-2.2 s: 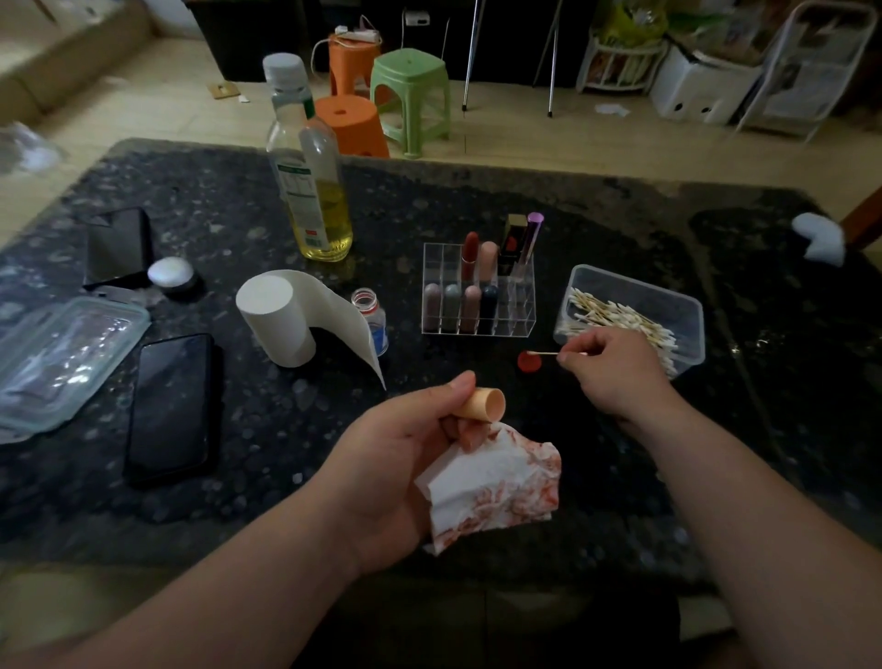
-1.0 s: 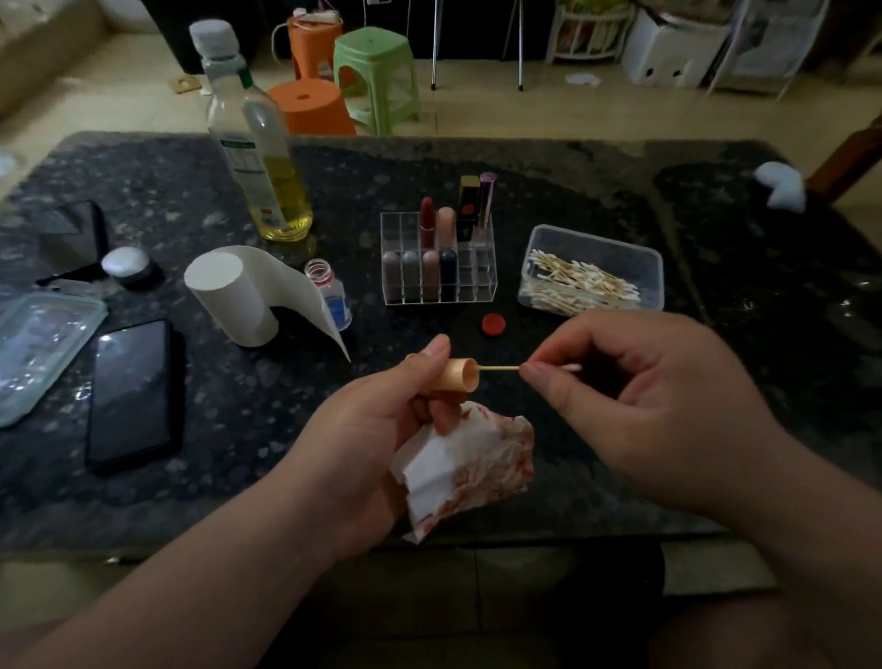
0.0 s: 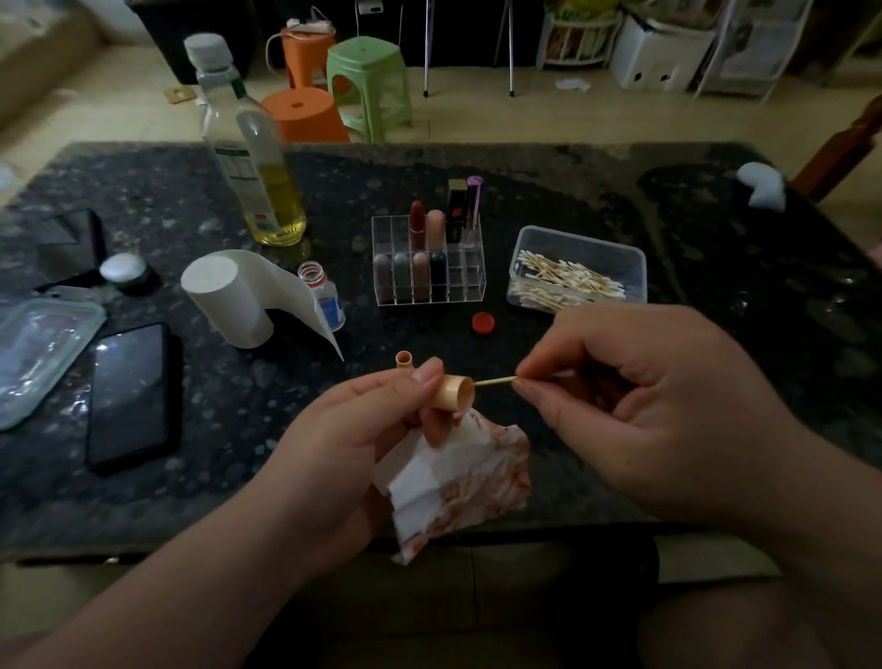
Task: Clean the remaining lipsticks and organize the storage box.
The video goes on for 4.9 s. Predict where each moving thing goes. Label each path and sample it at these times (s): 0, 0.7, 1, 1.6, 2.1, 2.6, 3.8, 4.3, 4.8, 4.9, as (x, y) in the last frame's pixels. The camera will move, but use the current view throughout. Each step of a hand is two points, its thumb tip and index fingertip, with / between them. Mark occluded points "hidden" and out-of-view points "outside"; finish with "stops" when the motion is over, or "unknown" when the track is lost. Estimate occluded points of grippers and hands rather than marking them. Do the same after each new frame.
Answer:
peach lipstick cap: (451, 393) (452, 396) (451, 397) (459, 416) (475, 408) (460, 418) (477, 432) (473, 429) stops
lipstick-stained white tissue: (458, 479) (459, 476) (461, 474) (501, 464) (497, 478) (505, 451) (496, 496) (479, 496) (494, 502) (486, 499)
wooden cotton swab: (504, 379) (516, 407) (521, 390) (531, 415) (527, 398) (524, 433) (534, 420) (533, 430) (527, 443) (523, 419)
left hand: (446, 376)/(459, 421) (444, 401)/(472, 387) (445, 406)/(470, 386) (478, 427)/(464, 404) (467, 414)/(489, 399) (465, 464)/(478, 406) (479, 457)/(503, 423) stops
right hand: (515, 387)/(516, 389) (530, 409)/(528, 432) (536, 403)/(526, 405) (544, 427)/(546, 435) (541, 402)/(536, 413) (534, 436)/(536, 450) (545, 416)/(545, 445) (552, 420)/(533, 443) (542, 435)/(523, 459) (537, 417)/(530, 448)

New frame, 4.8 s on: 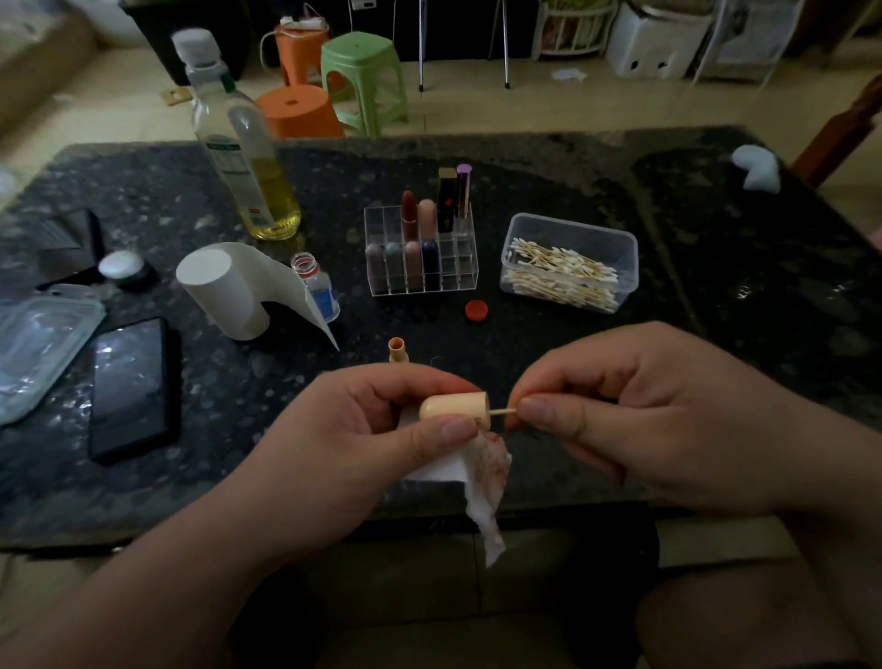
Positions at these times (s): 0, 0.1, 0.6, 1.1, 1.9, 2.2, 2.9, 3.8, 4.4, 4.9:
peach lipstick cap: (456, 408) (452, 403) (445, 399) (439, 393) (446, 398) (446, 394) (422, 356) (394, 383) (390, 403) (437, 421)
lipstick-stained white tissue: (477, 472) (469, 469) (466, 461) (458, 457) (470, 470) (461, 461) (449, 422) (410, 427) (396, 368) (498, 425)
wooden cotton swab: (504, 411) (503, 391) (509, 397) (504, 407) (511, 414) (506, 389) (521, 322) (482, 319) (475, 321) (467, 323)
left hand: (458, 430)/(482, 397) (457, 425)/(481, 396) (462, 416)/(471, 389) (440, 414)/(458, 384) (458, 407)/(465, 390) (455, 414)/(467, 388) (440, 389)/(445, 353) (396, 410)/(404, 378) (388, 437)/(404, 384) (443, 456)/(457, 409)
right hand: (518, 402)/(502, 428) (517, 389)/(510, 418) (528, 400)/(520, 426) (520, 414)/(506, 430) (524, 418)/(528, 439) (528, 382)/(523, 409) (519, 331)/(523, 348) (484, 330)/(484, 331) (427, 274)/(425, 327) (477, 375)/(466, 368)

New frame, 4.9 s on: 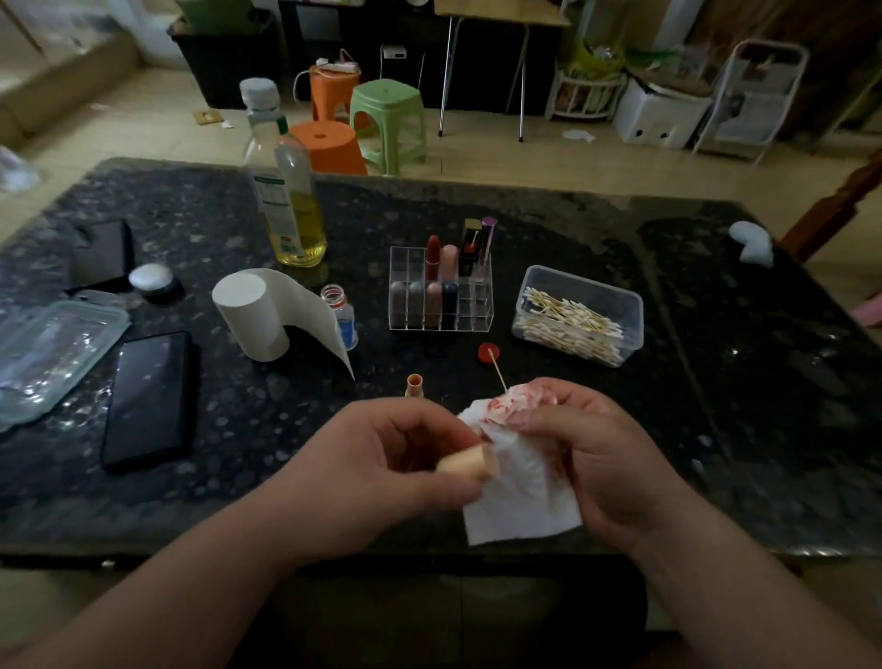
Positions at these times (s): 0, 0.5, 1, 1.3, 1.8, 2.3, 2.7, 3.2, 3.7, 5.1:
peach lipstick cap: (467, 463) (442, 409) (447, 417) (442, 412) (433, 419) (428, 410) (427, 417) (418, 410) (421, 431) (432, 413)
lipstick-stained white tissue: (520, 472) (524, 449) (506, 438) (522, 425) (500, 452) (481, 481) (483, 446) (470, 488) (478, 455) (473, 442)
left hand: (472, 498)/(487, 453) (443, 432)/(457, 404) (441, 411)/(466, 422) (437, 397)/(466, 427) (434, 402)/(459, 431) (436, 432)/(450, 392) (439, 370)/(438, 465) (431, 425)/(434, 425) (445, 378)/(431, 466) (445, 379)/(465, 433)
right hand: (502, 422)/(493, 414) (506, 406)/(518, 390) (483, 421)/(472, 402) (500, 414)/(506, 410) (474, 440)/(465, 419) (450, 433)/(455, 408) (454, 437)/(455, 427) (448, 451)/(458, 422) (456, 445)/(457, 441) (454, 427)/(456, 431)

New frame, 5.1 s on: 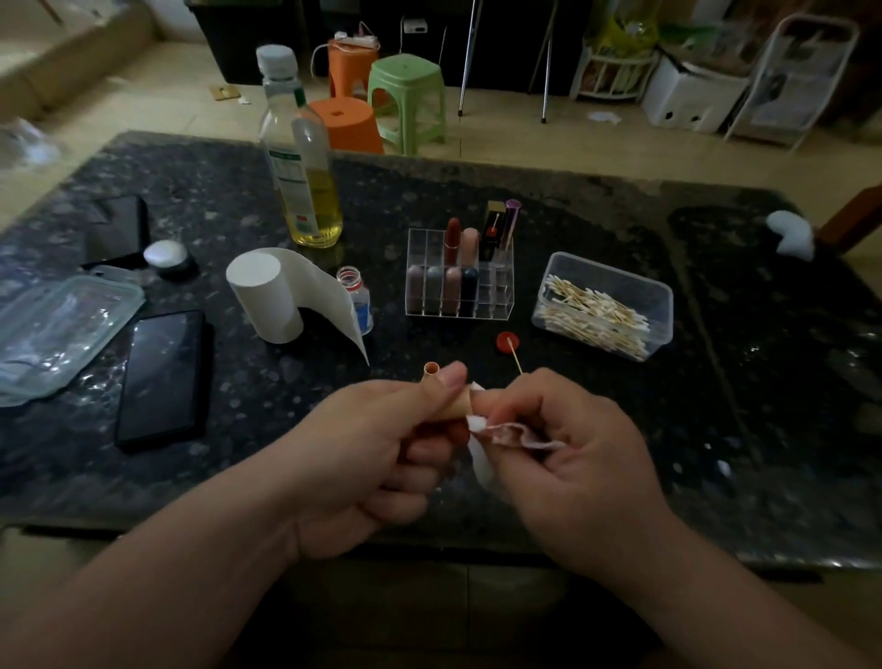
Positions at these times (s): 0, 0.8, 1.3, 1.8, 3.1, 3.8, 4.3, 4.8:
peach lipstick cap: (453, 406) (463, 388) (453, 415) (458, 445) (376, 404) hidden hidden hidden
lipstick-stained white tissue: (496, 439) (503, 442) (486, 493) (517, 505) (513, 426) (522, 431) (547, 434) (553, 365)
peach lipstick tube: (431, 370) (431, 370) (431, 370) (431, 370) (431, 370) (431, 370) (445, 359) (533, 293)
left hand: (468, 371)/(488, 428) (472, 426)/(470, 413) (470, 436)/(476, 432) (469, 466)/(488, 425) (391, 404)/(382, 395) (441, 398)/(405, 345) (442, 383)/(418, 379) (510, 360)/(518, 354)
right hand: (475, 421)/(479, 427) (495, 396)/(507, 401) (475, 446)/(497, 439) (495, 477)/(489, 445) (506, 373)/(494, 364) (528, 381)/(515, 373) (548, 376)/(538, 369) (566, 323)/(569, 317)

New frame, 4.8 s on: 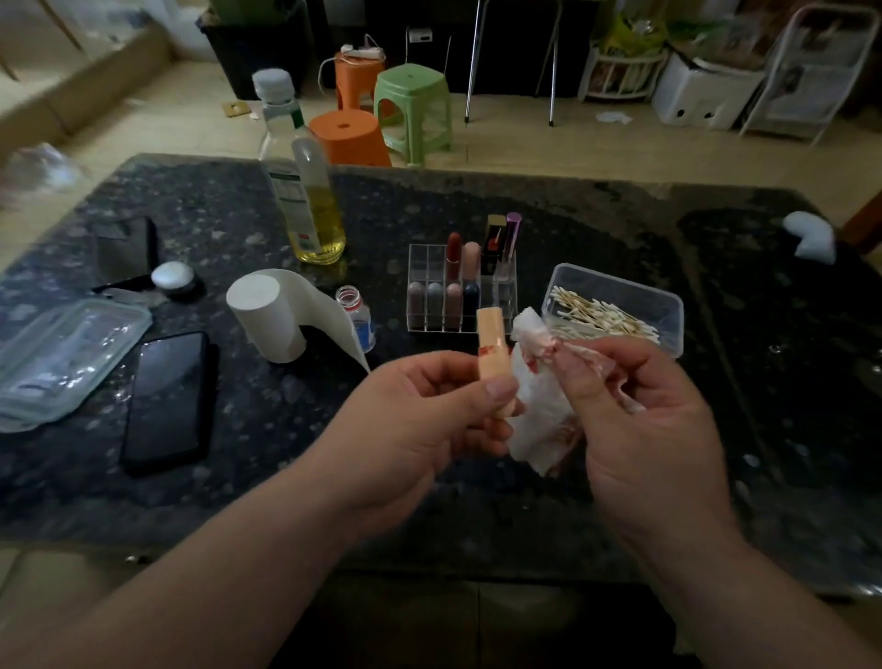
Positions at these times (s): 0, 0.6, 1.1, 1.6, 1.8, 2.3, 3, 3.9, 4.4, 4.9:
lipstick-stained white tissue: (547, 397) (541, 437) (523, 474) (512, 500) (504, 484) (509, 463) (522, 493) (526, 495) (523, 521) (506, 519)
peach lipstick tube: (495, 359) (481, 388) (484, 383) (462, 403) (461, 393) (467, 394) (462, 439) (426, 447) (440, 465) (439, 450)
left hand: (502, 392)/(513, 383) (511, 402)/(532, 405) (502, 411)/(521, 405) (500, 446)/(499, 428) (501, 438)/(499, 413) (501, 419)/(518, 422) (511, 460)/(521, 466) (506, 467)/(506, 502) (515, 505)/(496, 525) (516, 500)/(478, 493)
right hand: (560, 352)/(562, 346) (529, 382)/(505, 352) (532, 392)/(499, 385) (511, 412)/(487, 408) (518, 406)/(513, 397) (539, 393)/(526, 365) (524, 426)/(497, 433) (521, 411)/(481, 426) (523, 449)/(503, 455) (498, 467)/(493, 443)

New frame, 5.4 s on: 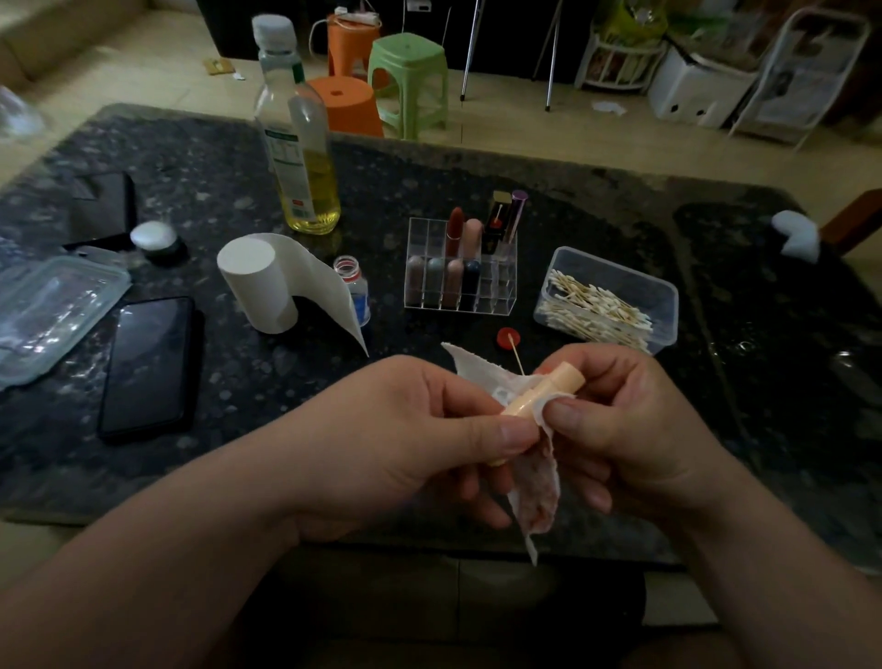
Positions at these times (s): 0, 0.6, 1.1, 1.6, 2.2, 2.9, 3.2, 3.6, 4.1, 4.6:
lipstick-stained white tissue: (532, 472) (527, 446) (511, 378) (516, 363) (546, 422) (543, 432) (534, 350) (566, 437) stops
peach lipstick tube: (535, 400) (544, 399) (533, 404) (535, 401) (552, 380) (539, 397) (546, 358) (546, 375) (530, 400) (531, 393)
left hand: (530, 434)/(536, 466) (517, 417)/(533, 443) (518, 425)/(523, 409) (523, 433)/(538, 383) (537, 419)/(544, 381) (540, 445)/(530, 413) (538, 384)/(550, 391) (551, 411)/(554, 428) (566, 457)/(564, 463) (562, 451)/(540, 413)
right hand: (552, 415)/(530, 398) (530, 426)/(543, 392) (530, 420)/(545, 390) (552, 412)/(551, 383) (575, 387)/(573, 374) (550, 396)/(561, 378) (555, 373)/(527, 360) (555, 372)/(538, 371) (547, 387)/(519, 389) (554, 379)/(536, 382)

